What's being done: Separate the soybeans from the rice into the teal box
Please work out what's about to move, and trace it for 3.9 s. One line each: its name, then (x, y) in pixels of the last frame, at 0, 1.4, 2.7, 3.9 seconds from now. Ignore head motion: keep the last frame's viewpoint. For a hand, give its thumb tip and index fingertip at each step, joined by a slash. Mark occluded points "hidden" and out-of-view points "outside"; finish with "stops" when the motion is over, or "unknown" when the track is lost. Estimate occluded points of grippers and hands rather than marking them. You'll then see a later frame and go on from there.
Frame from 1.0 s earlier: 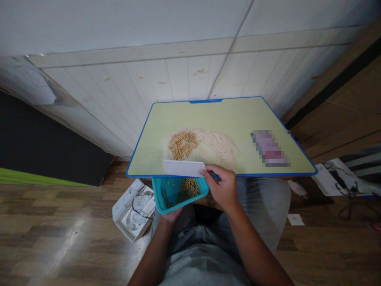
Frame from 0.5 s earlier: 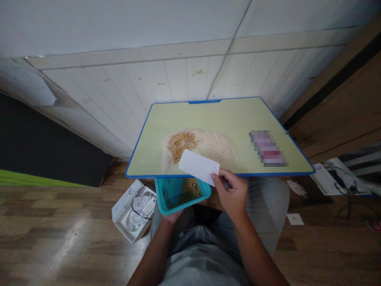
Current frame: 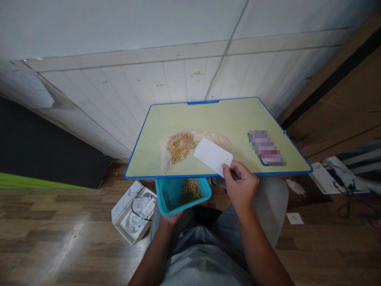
white plastic card: (213, 156) (208, 154) (219, 147) (215, 97)
right hand: (224, 165)/(222, 166) (218, 162)/(217, 165) (229, 155)/(228, 156) (224, 101)/(225, 104)

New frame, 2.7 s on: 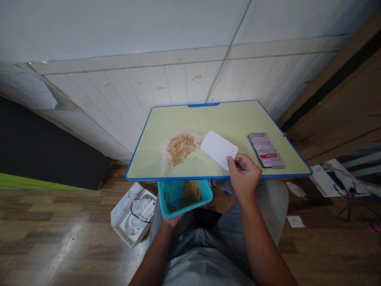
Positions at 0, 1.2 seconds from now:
white plastic card: (219, 149) (216, 100)
right hand: (230, 157)/(229, 158) (225, 104)/(226, 107)

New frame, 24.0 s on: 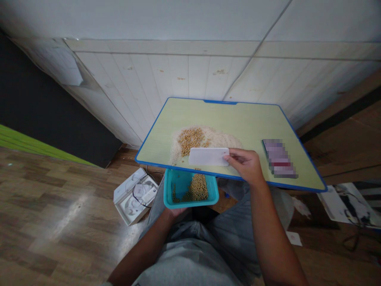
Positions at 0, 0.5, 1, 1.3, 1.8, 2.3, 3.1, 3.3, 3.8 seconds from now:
white plastic card: (209, 156) (207, 160) (208, 158) (207, 153) (196, 157) (193, 158) (196, 158) (211, 147) (232, 143)
teal plastic box: hidden hidden (190, 187) (186, 186) (182, 185) (181, 184) (183, 184) (183, 184) (187, 187)
right hand: (222, 156)/(221, 153) (219, 161)/(220, 161) (220, 159)/(221, 157) (219, 156)/(220, 154) (210, 157)/(209, 157) (206, 159)/(205, 159) (209, 158)/(210, 159) (223, 150)/(224, 149) (242, 147)/(243, 145)

